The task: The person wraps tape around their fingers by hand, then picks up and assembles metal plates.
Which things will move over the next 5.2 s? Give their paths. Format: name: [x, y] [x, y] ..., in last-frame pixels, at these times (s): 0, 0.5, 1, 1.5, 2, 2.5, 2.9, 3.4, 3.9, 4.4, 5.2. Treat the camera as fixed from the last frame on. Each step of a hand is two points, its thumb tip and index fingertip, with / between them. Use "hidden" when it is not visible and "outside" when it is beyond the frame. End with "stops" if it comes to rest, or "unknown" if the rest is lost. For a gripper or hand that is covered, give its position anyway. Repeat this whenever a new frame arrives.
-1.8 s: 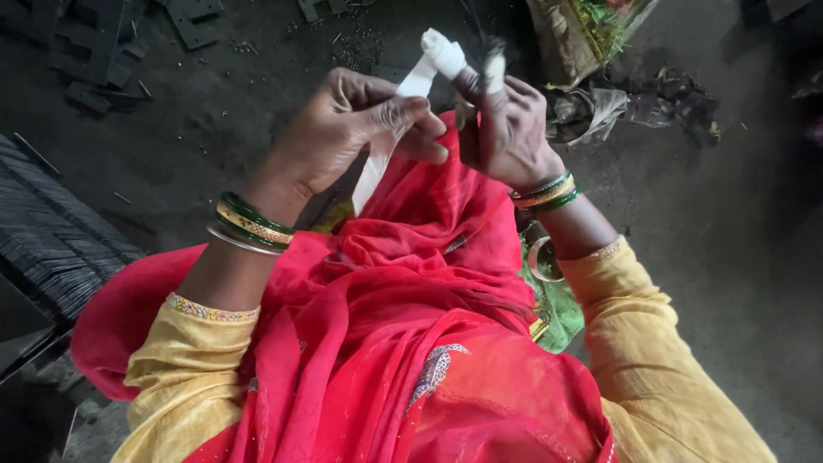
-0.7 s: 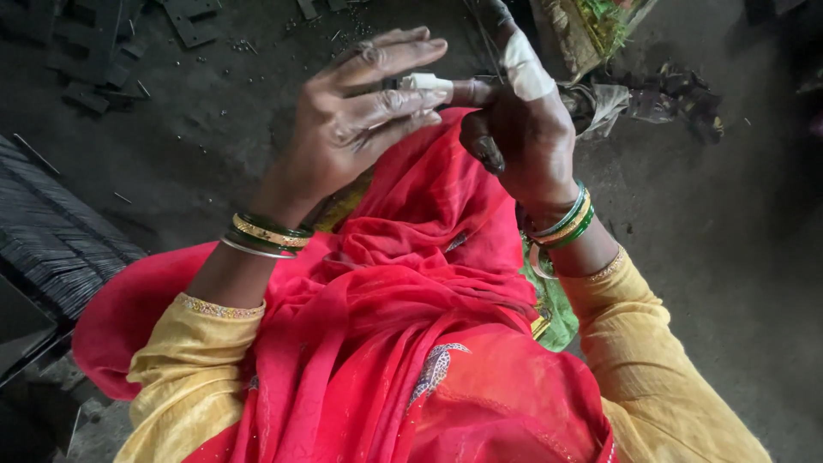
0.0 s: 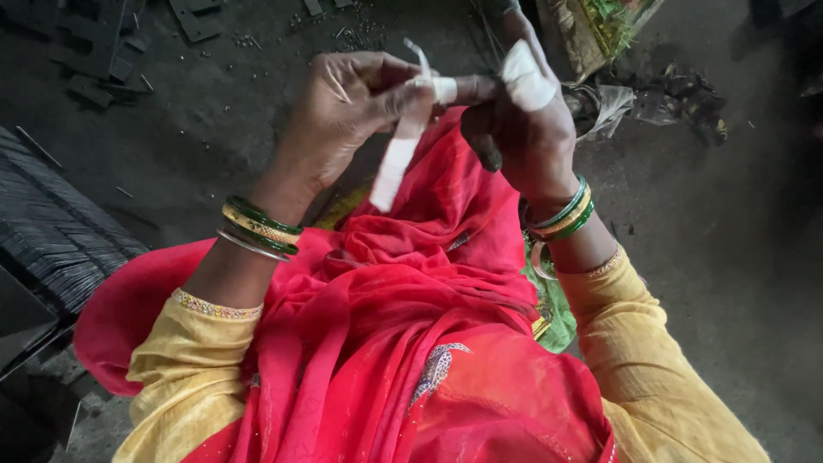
white tape strip: [419, 105] [418, 99] [437, 82] [444, 76] [391, 60] [360, 44] [399, 90] [387, 56] [394, 46] [394, 19] [430, 53]
left hand: [416, 83]/[425, 81] [427, 112]/[439, 117] [401, 106]/[446, 57] [420, 115]/[420, 103] [383, 96]/[384, 114] [360, 89]/[398, 66] [363, 88]/[401, 71] [382, 85]/[392, 29] [382, 75]/[382, 34] [363, 53]/outside [406, 68]/[390, 54]
right hand: [526, 66]/[510, 1] [456, 122]/[516, 25] [471, 115]/[523, 5] [513, 92]/outside [444, 107]/[453, 51] [424, 81]/outside [434, 89]/outside [445, 75]/outside [451, 86]/outside [428, 72]/outside [469, 75]/outside

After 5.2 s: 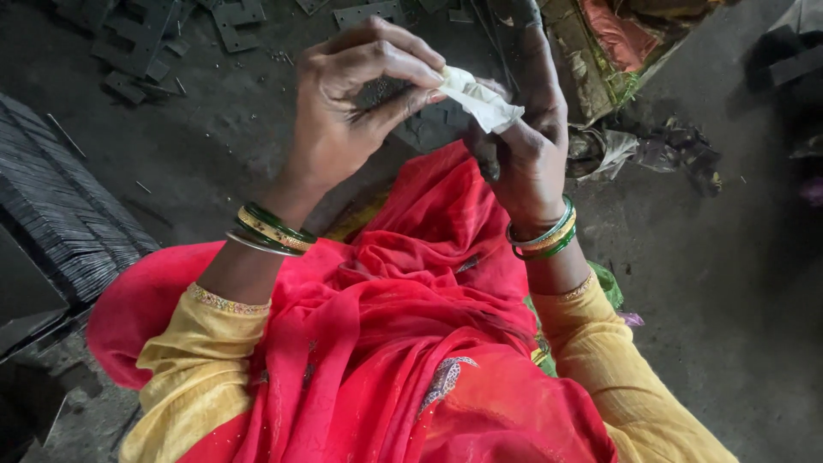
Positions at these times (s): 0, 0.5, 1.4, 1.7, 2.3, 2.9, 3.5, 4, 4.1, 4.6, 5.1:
white tape strip: [462, 87] [456, 64] [441, 103] [436, 86] [407, 93] [385, 88] [382, 102] hidden hidden hidden hidden
thin metal tongs: [495, 45] [495, 45] [495, 45] [495, 45] [495, 45] [495, 45] [495, 45] [500, 78] [499, 74] outside hidden
left hand: [443, 97]/[433, 85] [438, 93]/[429, 69] [416, 108]/[436, 89] [421, 97]/[440, 48] [431, 109]/[418, 51] [344, 43]/[376, 102] [336, 46]/[359, 89] [203, 7]/outside [197, 3]/outside outside/[156, 10] outside
right hand: [494, 109]/[535, 21] [459, 113]/[535, 8] [491, 115]/[529, 20] [493, 106]/[513, 24] [565, 76]/[465, 34] [520, 113]/[495, 38] [388, 156]/[398, 101] [504, 106]/[522, 106] [504, 109]/[518, 108] outside outside

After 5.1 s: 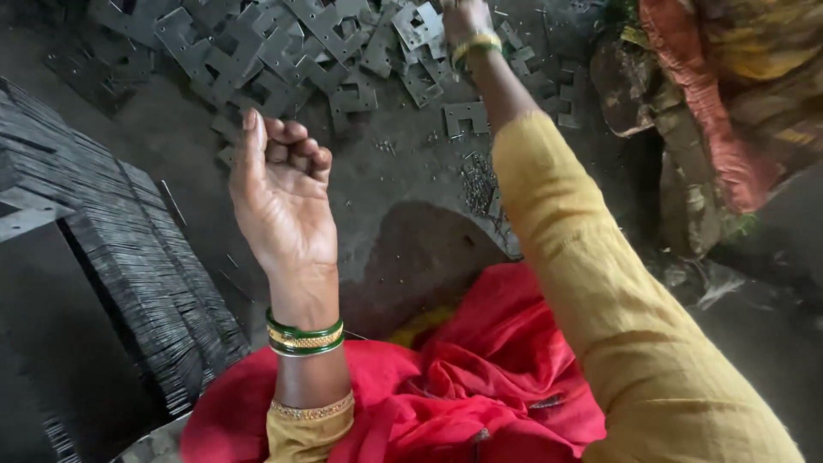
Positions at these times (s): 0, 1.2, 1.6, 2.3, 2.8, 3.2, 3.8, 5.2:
thin metal tongs: hidden hidden [352, 59] [366, 86] [375, 106] [354, 69] hidden hidden
left hand: [243, 125]/[268, 135] [179, 125]/[205, 113] [149, 131]/[175, 119] [190, 122]/[213, 111] [177, 129]/[206, 116] [203, 113]/[230, 107] [192, 116]/[221, 110] [69, 168]/[104, 137]
right hand: [449, 15]/[455, 2] [230, 4]/outside [390, 82]/[389, 74] [266, 117]/[239, 85] [444, 116]/[420, 106] [425, 96]/[411, 72] [265, 49]/[250, 32] [373, 52]/[370, 48]

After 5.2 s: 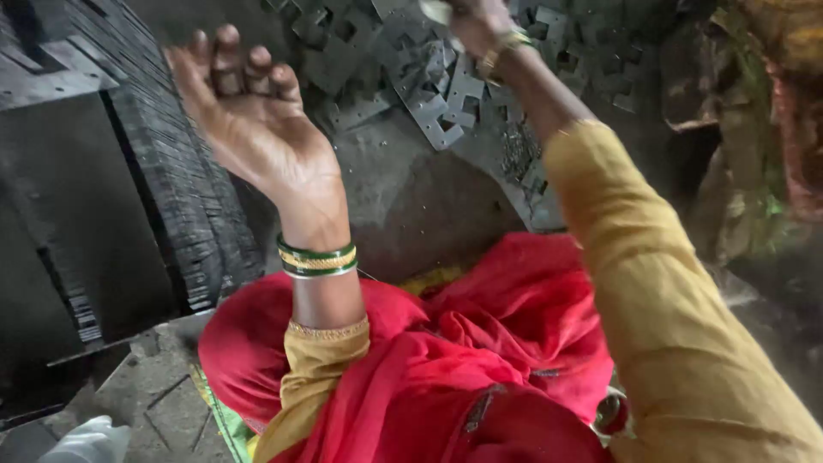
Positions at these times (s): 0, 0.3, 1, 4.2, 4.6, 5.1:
thin metal tongs: hidden [510, 58] [479, 112] [581, 134] stops
bunch of notched metal plates: hidden hidden hidden [350, 90] [353, 84] [363, 103]
left hand: [165, 66]/[198, 40] [173, 57]/[214, 42] [137, 57]/[188, 42] [317, 70]/[309, 62] [319, 72]/[317, 70] [346, 80]/[328, 79]
right hand: [450, 8]/[447, 2] [530, 82]/[529, 71] [547, 139]/[532, 121] [438, 77]/[429, 68] [414, 84]/[419, 70] [448, 107]/[452, 97]

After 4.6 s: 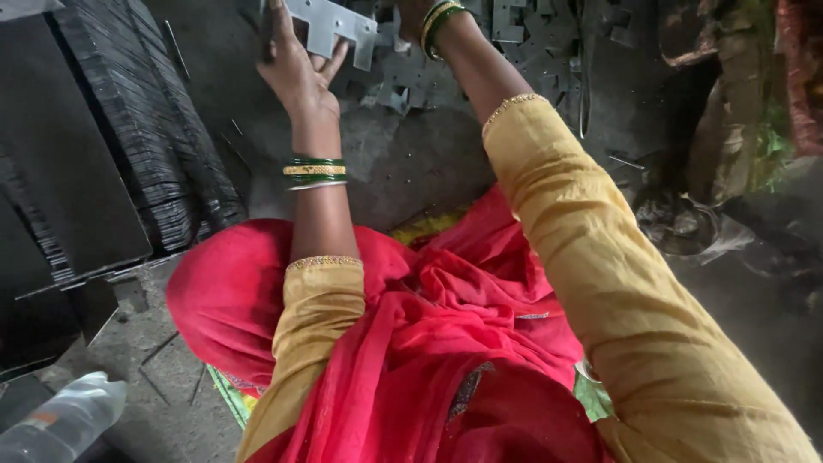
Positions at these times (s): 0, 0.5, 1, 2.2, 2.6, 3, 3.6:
bunch of notched metal plates: [327, 26] [341, 49] [347, 34] [338, 32] [333, 32] [340, 31] [339, 19]
left hand: [286, 12]/[285, 9] [320, 21]/[301, 22] [313, 14]/[323, 37] [310, 25]/[319, 56] [308, 24]/[321, 55] [317, 29]/[317, 61] [315, 9]/[315, 45]
right hand: [399, 26]/[403, 10] [436, 51]/[440, 40] [411, 89]/[408, 47] [415, 82]/[412, 43] [417, 59]/[422, 24] [404, 71]/[407, 52] [429, 62]/[421, 53]

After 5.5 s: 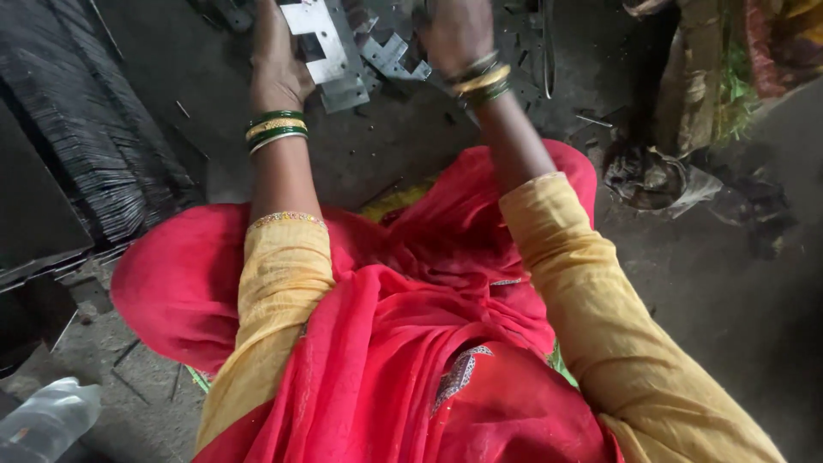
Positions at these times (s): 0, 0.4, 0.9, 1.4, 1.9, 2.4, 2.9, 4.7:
bunch of notched metal plates: [321, 46] [321, 44] [326, 44] [322, 43] [316, 31] [321, 32] [316, 33] [349, 52]
left hand: outside outside outside outside [279, 4]/outside outside outside outside
right hand: [410, 23]/[423, 9] [405, 66]/[409, 31] [404, 19]/[397, 5] [393, 15]/outside [393, 63]/[392, 35] [384, 80]/[387, 40] [388, 82]/[389, 52] unknown

